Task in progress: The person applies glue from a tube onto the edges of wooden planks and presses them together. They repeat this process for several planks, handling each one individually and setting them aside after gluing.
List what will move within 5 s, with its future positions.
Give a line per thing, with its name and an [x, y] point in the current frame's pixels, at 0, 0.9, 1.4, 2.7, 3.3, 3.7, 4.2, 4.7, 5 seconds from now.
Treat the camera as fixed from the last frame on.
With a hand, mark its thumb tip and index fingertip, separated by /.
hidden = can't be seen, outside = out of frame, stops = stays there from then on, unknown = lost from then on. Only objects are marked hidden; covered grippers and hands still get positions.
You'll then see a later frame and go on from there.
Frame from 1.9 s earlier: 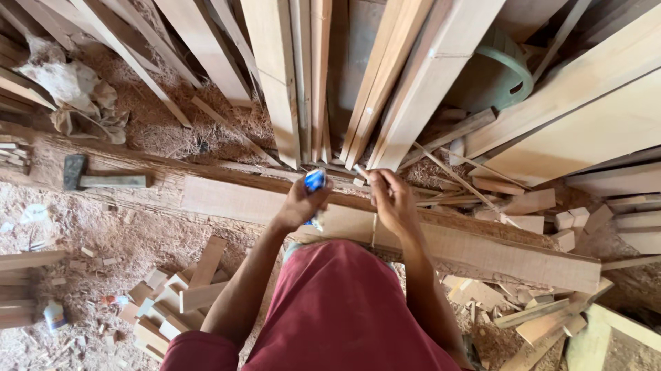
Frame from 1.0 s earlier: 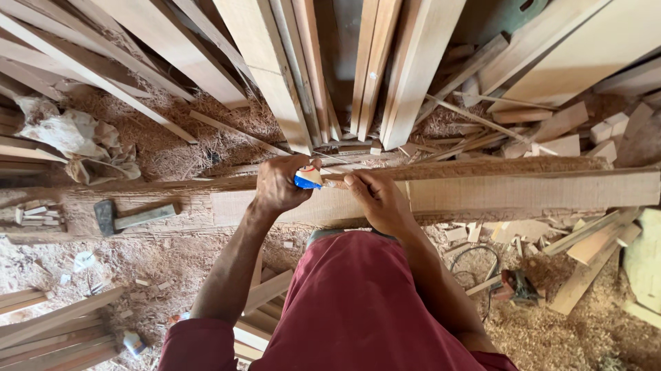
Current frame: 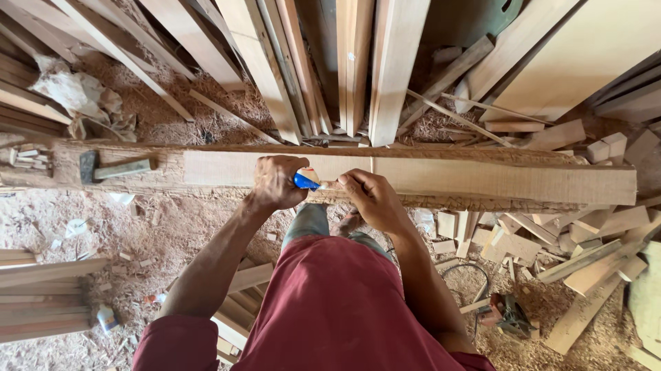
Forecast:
blue and white glue pouch: [306, 179] [221, 9] outside outside outside outside outside outside outside
small wooden applicator stick: [330, 185] [336, 103] [316, 60] [318, 67] [319, 59] [310, 64] stops
pale cream wooden plank: [260, 62] outside outside outside outside outside outside outside outside
left hand: [314, 175]/[308, 168] [247, 5]/[244, 17] outside outside outside outside outside outside outside
right hand: [342, 178]/[337, 186] [349, 107]/[337, 115] [324, 63]/[316, 63] [321, 75]/[314, 80] [332, 75]/[320, 53] [316, 72]/[305, 75] [317, 71]/[310, 69] [310, 84]/[305, 71] [304, 78]/[308, 56]

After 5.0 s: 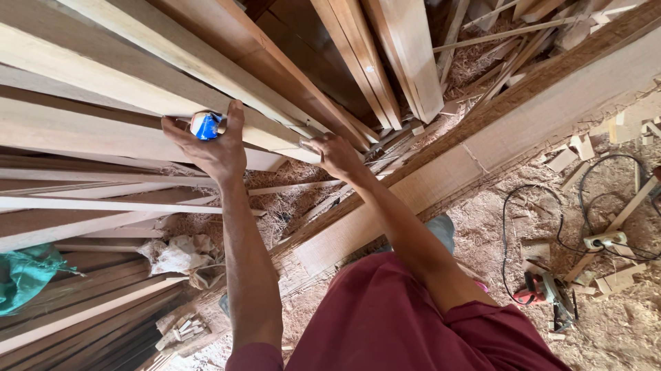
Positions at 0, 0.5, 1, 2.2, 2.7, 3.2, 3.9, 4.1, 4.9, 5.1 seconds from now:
blue and white glue pouch: [207, 126] [207, 163] [240, 185] [333, 96] [383, 208] [404, 188] [412, 201] [413, 201] [401, 199] [390, 204]
small wooden applicator stick: [307, 144] [364, 159] [421, 166] [467, 168] [465, 166] [475, 170] [453, 208] [455, 213] [439, 204] [422, 208]
pale cream wooden plank: [168, 90] [168, 113] [238, 93] [356, 29] [446, 39] stops
left hand: [236, 108]/[164, 119] [235, 147]/[202, 138] [269, 160]/[252, 156] [354, 90]/[341, 94] [386, 179]/[392, 185] [417, 189]/[409, 188] [397, 204]/[403, 189] [399, 200]/[401, 192] [392, 211]/[394, 193] [386, 209]/[385, 199]
right hand: [310, 158]/[302, 139] [372, 161]/[371, 168] [431, 171]/[431, 184] [477, 175]/[468, 168] [476, 173]/[465, 168] [488, 178]/[474, 174] [477, 199]/[463, 200] [477, 202]/[460, 204] [459, 193]/[444, 199] [439, 194]/[426, 200]

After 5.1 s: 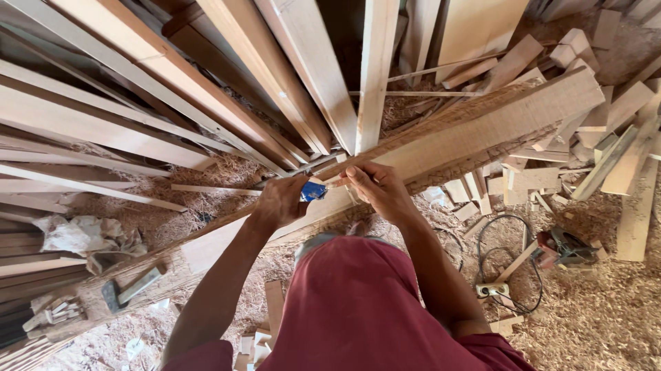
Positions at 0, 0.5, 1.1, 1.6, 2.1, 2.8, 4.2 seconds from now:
blue and white glue pouch: [313, 191] [308, 199] [309, 206] [285, 230] stops
small wooden applicator stick: [337, 183] [315, 196] [341, 166] [465, 107] [467, 122] [467, 116] [362, 112]
pale cream wooden plank: [376, 70] [376, 70] [376, 70] [376, 70] [365, 11] [267, 36] [248, 140]
left hand: [309, 196]/[309, 185] [287, 210]/[293, 196] [306, 210]/[301, 191] [333, 179]/[305, 150] outside [277, 30]/[258, 33] [222, 157]/[189, 149]
right hand: [352, 169]/[341, 178] [327, 183]/[321, 191] [357, 153]/[346, 164] [482, 102]/[467, 108] [482, 120]/[472, 119] [480, 114]/[472, 114] [370, 111]/[364, 114]

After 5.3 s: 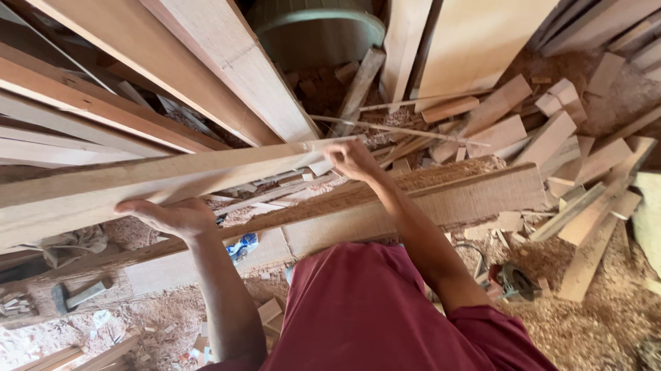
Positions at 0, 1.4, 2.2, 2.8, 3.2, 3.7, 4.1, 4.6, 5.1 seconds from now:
blue and white glue pouch: [242, 247] [242, 247] [257, 234] [232, 245] [223, 254] [214, 253] [212, 255] [213, 258] [225, 255]
small wooden applicator stick: [318, 149] [359, 174] [216, 232] [167, 284] [157, 297] [153, 294] [164, 287] [170, 283] [180, 263]
pale cream wooden plank: [170, 183] [313, 88] stops
left hand: [155, 212]/[118, 205] [270, 156]/[267, 148] [232, 257]/[212, 240] [162, 303]/[156, 283] [160, 299]/[155, 289] [161, 297]/[147, 291] [160, 291]/[151, 290] [173, 287]/[167, 281] [215, 274]/[203, 263]
right hand: [325, 157]/[317, 156] [363, 178]/[362, 172] [223, 234]/[223, 226] [171, 280]/[181, 278] [156, 293]/[169, 291] [156, 291]/[167, 287] [166, 284]/[178, 276] [169, 279]/[180, 273] [186, 254]/[187, 265]

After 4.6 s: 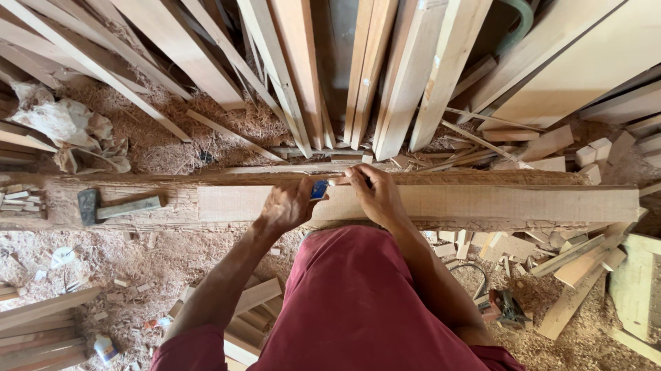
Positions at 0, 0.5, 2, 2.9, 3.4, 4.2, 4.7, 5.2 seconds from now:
small wooden applicator stick: [340, 180] [349, 167] [301, 98] [297, 93] [302, 95] [393, 121] [403, 149] [388, 137]
pale wooden plank with grey edge: [277, 72] [277, 72] outside outside outside outside outside outside
left hand: [320, 191]/[310, 186] [330, 201]/[322, 187] outside outside outside [326, 98]/[323, 72] [319, 48]/[268, 23] outside
right hand: [350, 173]/[346, 176] [362, 158]/[352, 171] [300, 95]/[301, 96] [301, 97]/[296, 97] [306, 101]/[299, 100] [399, 127]/[393, 123] [409, 154]/[404, 148] [397, 143]/[389, 139]

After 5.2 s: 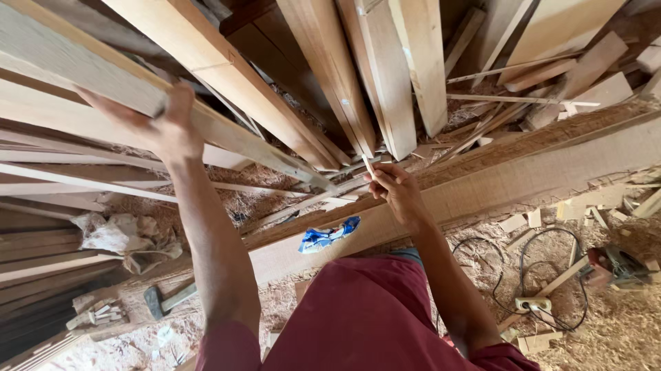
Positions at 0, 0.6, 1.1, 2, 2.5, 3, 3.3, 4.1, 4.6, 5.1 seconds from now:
blue and white glue pouch: [328, 235] [328, 235] [341, 243] [322, 212] [321, 203] [316, 201] [308, 202] [297, 195] [288, 213] [299, 206]
small wooden applicator stick: [369, 167] [371, 169] [373, 196] [356, 198] [345, 195] [346, 183] [345, 190] [336, 201] [333, 209] [342, 208]
pale wooden plank with grey edge: [155, 103] [260, 100] [261, 147] stops
left hand: [177, 95]/[71, 77] [285, 138]/[247, 123] [359, 254]/[335, 224] [311, 230]/[315, 223] [346, 240]/[339, 241] [336, 230]/[347, 238] [322, 232]/[301, 215] [311, 221]/[320, 224] [264, 242]/[312, 235] [315, 235]/[324, 245]
right hand: [378, 171]/[371, 168] [380, 176]/[373, 169] [386, 198]/[381, 197] [356, 205]/[342, 216] [327, 201]/[325, 198] [332, 195]/[329, 192] [334, 195]/[321, 189] [310, 223]/[319, 204] [306, 235]/[296, 207] [319, 238]/[314, 199]

